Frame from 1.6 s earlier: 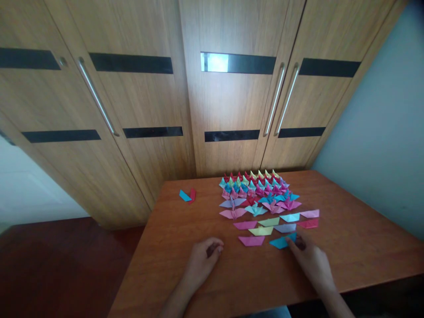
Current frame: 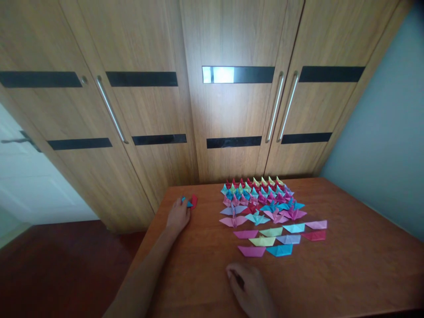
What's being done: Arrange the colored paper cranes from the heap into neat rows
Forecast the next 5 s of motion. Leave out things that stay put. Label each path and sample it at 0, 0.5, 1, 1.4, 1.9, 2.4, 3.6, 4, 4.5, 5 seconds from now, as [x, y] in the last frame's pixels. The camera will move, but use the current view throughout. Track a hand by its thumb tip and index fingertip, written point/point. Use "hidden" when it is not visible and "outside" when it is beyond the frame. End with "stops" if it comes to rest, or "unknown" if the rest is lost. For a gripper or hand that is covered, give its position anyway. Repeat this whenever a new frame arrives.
blue paper boat: [187, 202] [194, 211] [206, 223] [233, 261] [274, 248] [313, 252] [307, 247] stops
red paper boat: [194, 201] [194, 201] [194, 201] [194, 201] [194, 201] [194, 201] [194, 201] [195, 203] [197, 203] [190, 210]
left hand: [187, 209]/[190, 200] [188, 210]/[192, 204] [202, 223]/[203, 218] [230, 259]/[229, 259] [231, 262]/[232, 263] [230, 262]/[232, 260] [227, 259]/[229, 255] [189, 212]/[193, 203] [189, 205]/[198, 202] [185, 214]/[192, 211]
right hand: [232, 273]/[224, 276] [232, 271]/[225, 274] [234, 267]/[229, 269] [237, 263]/[236, 263] [281, 250]/[280, 246] [321, 252]/[324, 251] [272, 252]/[270, 242] [227, 269]/[219, 268] stops

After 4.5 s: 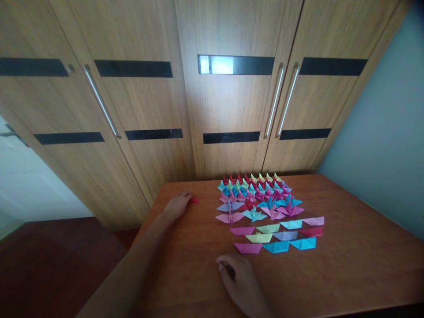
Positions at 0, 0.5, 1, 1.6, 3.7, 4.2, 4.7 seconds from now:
red paper boat: [193, 200] [186, 208] [227, 238] [230, 254] hidden [329, 240] [329, 240]
left hand: [185, 202]/[194, 199] [181, 211]/[188, 208] [222, 245]/[222, 249] [229, 258]/[227, 262] [225, 266]/[230, 265] [224, 266]/[230, 265] [210, 246]/[214, 249]
right hand: [223, 265]/[215, 267] [224, 265]/[216, 266] [230, 257]/[227, 248] [233, 254]/[231, 256] unknown

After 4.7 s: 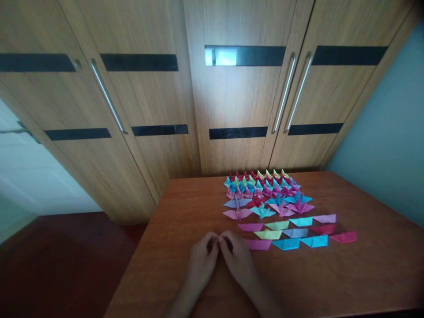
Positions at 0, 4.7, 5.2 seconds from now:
right hand: [223, 239]/[221, 246] [222, 248]/[220, 254] [222, 248]/[220, 254]

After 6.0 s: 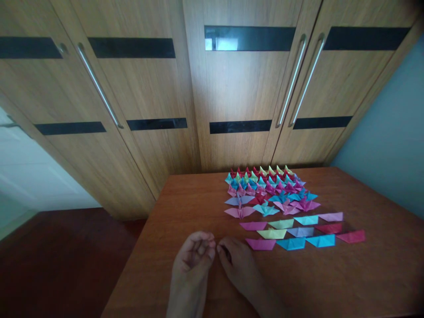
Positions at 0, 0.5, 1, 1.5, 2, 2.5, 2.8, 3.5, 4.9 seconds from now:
blue paper boat: [322, 240] [322, 240] [322, 240] [322, 240] [322, 240] [322, 240] [322, 240] [322, 240] [270, 247]
red paper boat: [352, 237] [352, 237] [352, 237] [352, 237] [352, 237] [352, 237] [352, 237] [352, 237] [325, 244]
magenta paper boat: [254, 225] [254, 225] [254, 225] [254, 225] [254, 225] [254, 225] [254, 225] [254, 225] [196, 211]
pale green paper boat: [282, 223] [282, 223] [282, 223] [282, 223] [282, 223] [282, 223] [282, 223] [282, 223] [205, 217]
light cyan paper boat: [307, 220] [307, 220] [307, 220] [307, 220] [307, 220] [307, 220] [307, 220] [307, 220] [277, 240]
light pink paper boat: [332, 216] [332, 216] [332, 216] [332, 216] [332, 216] [332, 216] [332, 216] [332, 216] [300, 225]
left hand: [216, 250]/[208, 240] [220, 236]/[219, 240] [219, 236]/[215, 251] [218, 235]/[215, 252] [212, 241]/[218, 242] [210, 245]/[221, 241] [212, 244]/[222, 241] [229, 257]/[244, 245] [208, 239]/[209, 219]
right hand: [224, 249]/[219, 255] [223, 247]/[219, 253] [224, 248]/[218, 251] [224, 250]/[220, 255] [223, 249]/[221, 255] [224, 250]/[221, 256] [225, 249]/[221, 255] [282, 255]/[276, 233] [288, 265]/[282, 237]

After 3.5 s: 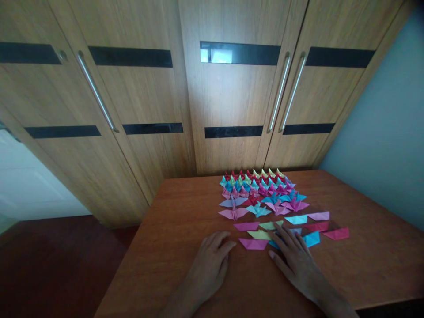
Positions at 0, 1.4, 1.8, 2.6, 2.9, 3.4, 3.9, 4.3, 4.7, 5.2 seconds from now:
blue paper boat: [274, 244] [274, 244] [216, 293] [187, 239] [191, 220] [193, 221] stops
blue paper boat: [312, 238] [263, 246] [208, 265] hidden hidden hidden hidden hidden hidden hidden
red paper boat: [337, 234] [314, 241] [257, 241] [214, 232] [200, 229] [201, 237] stops
magenta paper boat: [246, 226] [191, 213] [180, 202] [179, 203] [179, 193] [181, 190] [181, 190] [181, 190] [181, 190] hidden
magenta paper boat: [254, 244] hidden [192, 230] [165, 213] [168, 200] [174, 198] [174, 198] [174, 198] [174, 198] hidden
pale green paper boat: [269, 225] [200, 218] [190, 207] [188, 206] [188, 194] [189, 192] [189, 192] [189, 192] [189, 192] hidden
light cyan paper boat: [297, 219] [269, 239] [215, 253] [188, 215] [190, 201] [192, 202] stops
light pink paper boat: [319, 216] [291, 224] [238, 228] [207, 211] [202, 209] [205, 212] [202, 210] stops
yellow paper boat: [260, 235] [260, 235] [191, 270] [152, 227] [158, 213] [171, 216] stops
lavender paper boat: [296, 231] [296, 231] [205, 252] hidden hidden [178, 208] stops
pink paper crane: [233, 213] [233, 213] [233, 213] [220, 204] [220, 202] [220, 202] [227, 207] [229, 211] [216, 205] [200, 202]
lavender paper crane: [233, 202] [233, 202] [233, 202] [233, 202] [233, 202] [233, 202] [238, 206] [236, 213] [224, 204] [178, 192]
mint paper crane: [258, 210] [258, 210] [258, 210] [258, 210] [258, 210] [258, 210] [242, 215] [237, 224] [226, 217] [180, 200]
red paper crane: [252, 201] [252, 201] [252, 201] [252, 201] [252, 201] [252, 201] [252, 206] [240, 199] [227, 191] [183, 182]
pink paper crane: [278, 208] [278, 208] [278, 208] [278, 208] [278, 208] [266, 209] [255, 209] hidden hidden hidden
left hand: [223, 257]/[238, 245] [204, 241]/[204, 221] [197, 231]/[198, 213] [189, 233]/[188, 213] [192, 214]/[189, 200] [213, 214]/[210, 193] [228, 211]/[235, 199] [231, 214]/[238, 202] [219, 204]/[225, 198] [174, 190]/[177, 185]
right hand: [274, 254]/[269, 233] [280, 263]/[275, 237] [223, 283]/[220, 248] [200, 239]/[193, 221] [203, 234]/[193, 215] [258, 212]/[264, 195] [251, 206]/[251, 197] [243, 207]/[237, 205] [229, 195]/[224, 194] [183, 183]/[185, 176]

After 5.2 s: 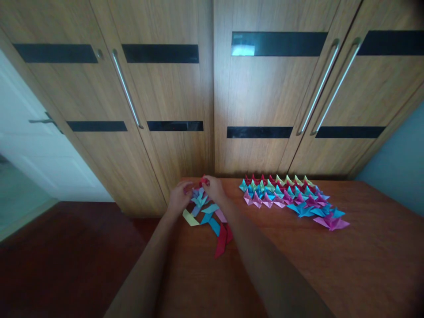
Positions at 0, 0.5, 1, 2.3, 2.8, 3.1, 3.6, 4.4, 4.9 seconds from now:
pink paper crane: [219, 205] [200, 199] [184, 194] stops
magenta paper crane: [331, 222] [331, 222] hidden [307, 230] [257, 225] [253, 219] [247, 211] [221, 188] [221, 188]
blue paper crane: [303, 210] [303, 210] [303, 210] [276, 212] [204, 201] [202, 205] [196, 194] [195, 189] [195, 193]
blue paper crane: [329, 213] [329, 213] [320, 211] [283, 220] [207, 216] [201, 213] [196, 208] [190, 213] [187, 216]
left hand: [193, 189]/[196, 185] [189, 187]/[189, 182] [225, 214]/[232, 207] [229, 228]/[234, 218] [203, 202]/[204, 191] [207, 207]/[208, 198] [197, 209]/[201, 196] [209, 204]/[210, 191] [260, 182]/[255, 171]
right hand: [203, 184]/[206, 176] [243, 191]/[242, 183] [313, 207]/[318, 197] [286, 209]/[281, 205] [211, 204]/[206, 197] [232, 216]/[227, 205] [249, 215]/[246, 199] [244, 195]/[241, 184] [264, 211]/[269, 193]

